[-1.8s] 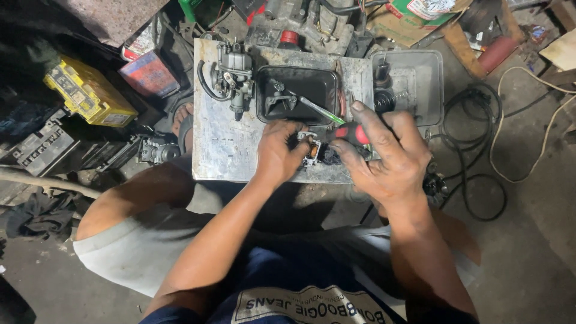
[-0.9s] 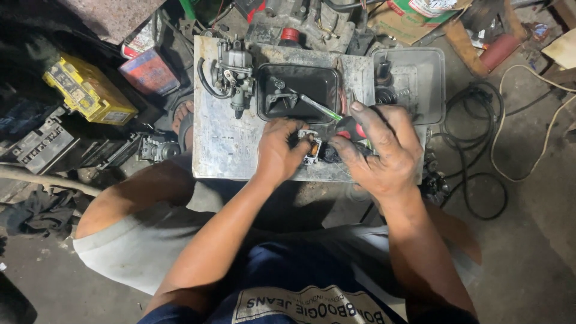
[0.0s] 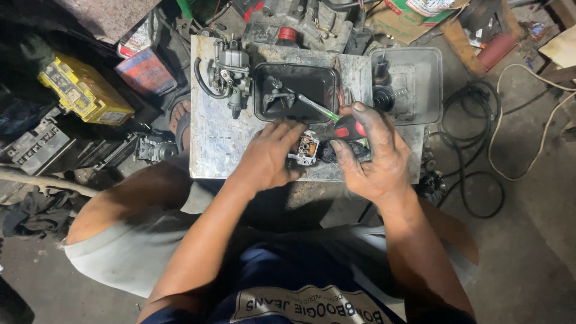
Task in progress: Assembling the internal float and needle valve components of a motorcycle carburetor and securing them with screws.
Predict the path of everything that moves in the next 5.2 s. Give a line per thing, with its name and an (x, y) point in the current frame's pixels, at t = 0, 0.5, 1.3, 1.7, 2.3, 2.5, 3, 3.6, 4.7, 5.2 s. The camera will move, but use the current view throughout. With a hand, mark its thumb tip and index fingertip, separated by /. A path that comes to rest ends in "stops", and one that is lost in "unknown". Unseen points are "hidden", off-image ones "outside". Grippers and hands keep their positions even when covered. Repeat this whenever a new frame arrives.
red and black screwdriver: (347, 130) (347, 130) (347, 133) (346, 133) (352, 132) (350, 125) (392, 104) (351, 103) (345, 92) (345, 92)
right hand: (334, 139)/(354, 104) (333, 138)/(352, 108) (335, 141)/(351, 114) (331, 139)/(352, 112) (350, 138)/(389, 98) (335, 134)/(353, 104) (375, 113)/(401, 96) (351, 120)/(361, 97) (347, 120)/(353, 108) (339, 165)/(342, 152)

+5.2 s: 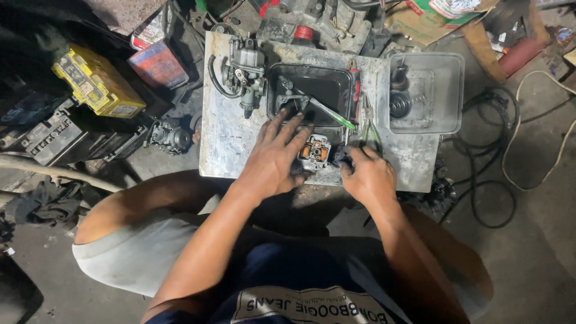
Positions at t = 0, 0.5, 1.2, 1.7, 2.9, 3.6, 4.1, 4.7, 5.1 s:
small dark rag: (342, 157) (347, 160) (352, 157) (335, 195) (316, 165) (317, 168) (311, 163) (319, 168) (332, 144)
right hand: (345, 164)/(348, 151) (352, 167)/(355, 159) (373, 152)/(377, 149) (345, 202)/(335, 193) (313, 171)/(305, 162) (333, 171)/(325, 163) (319, 174)/(309, 164) (330, 173)/(322, 163) (340, 157)/(336, 143)

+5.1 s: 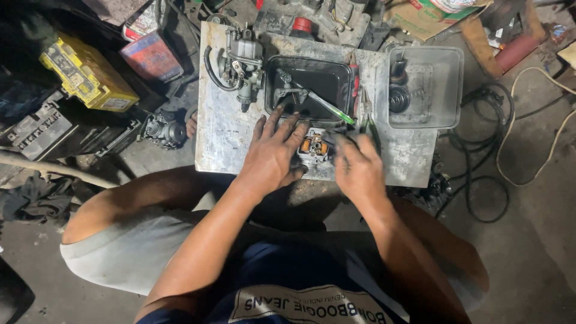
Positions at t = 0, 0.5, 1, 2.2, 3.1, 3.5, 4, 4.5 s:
small dark rag: (331, 140) (332, 154) (349, 146) (305, 129) (341, 130) (345, 143) (356, 150) (324, 162)
left hand: (301, 175)/(304, 123) (303, 176)/(304, 123) (309, 175)/(309, 115) (300, 167)/(294, 128) (302, 168)/(293, 127) (303, 168)/(293, 125) (290, 175)/(302, 116) (297, 175)/(307, 123)
right hand: (338, 153)/(334, 139) (334, 160)/(329, 153) (357, 152)/(352, 137) (304, 135)/(304, 126) (333, 132)/(329, 126) (345, 146)/(343, 137) (347, 151)/(348, 141) (322, 166)/(319, 158)

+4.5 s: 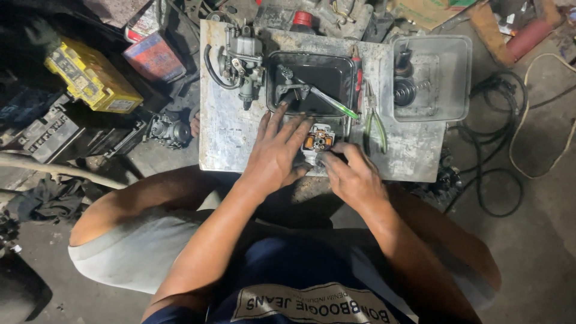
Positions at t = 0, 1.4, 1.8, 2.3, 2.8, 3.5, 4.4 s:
small dark rag: (328, 158) (321, 162) (364, 144) (380, 139) (379, 138) (374, 131) (375, 138)
green and clear toothbrush: (326, 97) (326, 97) (326, 97) (326, 97) (326, 97) (326, 97) (338, 77)
left hand: (302, 172)/(309, 119) (304, 169)/(307, 117) (305, 169)/(308, 117) (307, 171)/(311, 118) (307, 172)/(312, 118) (289, 163)/(287, 111) (305, 86)/(303, 86)
right hand: (326, 163)/(323, 155) (322, 166)/(316, 162) (361, 159)/(357, 146) (357, 178)/(372, 142) (368, 150)/(376, 132) (370, 137)/(372, 118) (344, 88)/(344, 78)

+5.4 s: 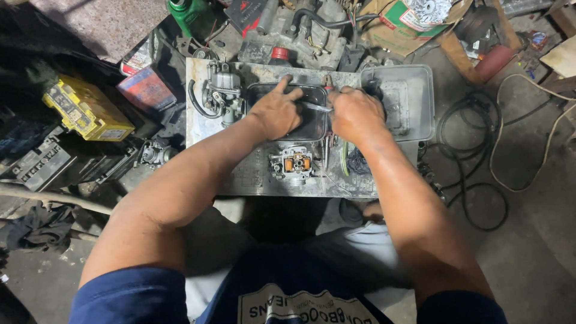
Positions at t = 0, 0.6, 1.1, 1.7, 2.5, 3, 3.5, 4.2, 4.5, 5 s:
green and clear toothbrush: (324, 109) (322, 109) (322, 108) (323, 112) (326, 109) (326, 109) (325, 109) (329, 111) (332, 118) (327, 131)
left hand: (287, 117)/(286, 120) (274, 114)/(276, 116) (282, 96)/(265, 101) (277, 117)/(276, 111) (285, 124)/(276, 123) (303, 125)/(293, 122) (300, 130)/(291, 134) (285, 137)/(286, 134) (294, 138)/(291, 132) (280, 72)/(287, 79)
right hand: (335, 111)/(331, 105) (334, 113)/(328, 103) (339, 112)/(330, 105) (336, 113)/(330, 104) (340, 108)/(331, 104) (343, 108)/(332, 102) (342, 108)/(330, 102) (339, 115)/(338, 112) (343, 122)/(334, 110) (351, 136)/(346, 121)

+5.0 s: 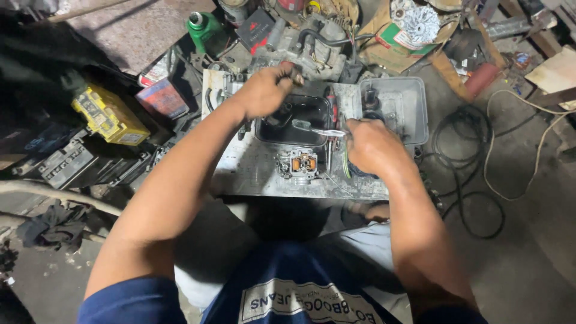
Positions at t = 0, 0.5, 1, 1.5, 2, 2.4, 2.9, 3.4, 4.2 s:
green and clear toothbrush: (333, 133) (344, 106) (341, 103) (335, 109) (343, 99) (338, 101) (337, 103) (333, 105) (332, 107)
small brass jet: (300, 79) (296, 87) (301, 96) (301, 97) (302, 97) (301, 97) (302, 106) hidden hidden
left hand: (289, 83)/(295, 89) (294, 101)/(291, 83) (297, 108)/(300, 96) (305, 115)/(308, 92) (301, 109)/(306, 90) (299, 110)/(304, 90) (309, 119)/(309, 101) (307, 122)/(305, 104) (306, 121)/(304, 108)
right hand: (354, 142)/(349, 129) (358, 117)/(352, 109) (351, 112)/(345, 107) (345, 113)/(337, 110) (349, 108)/(348, 105) (347, 106)/(346, 103) (343, 98)/(340, 105) (341, 98)/(340, 107) (338, 102)/(339, 107)

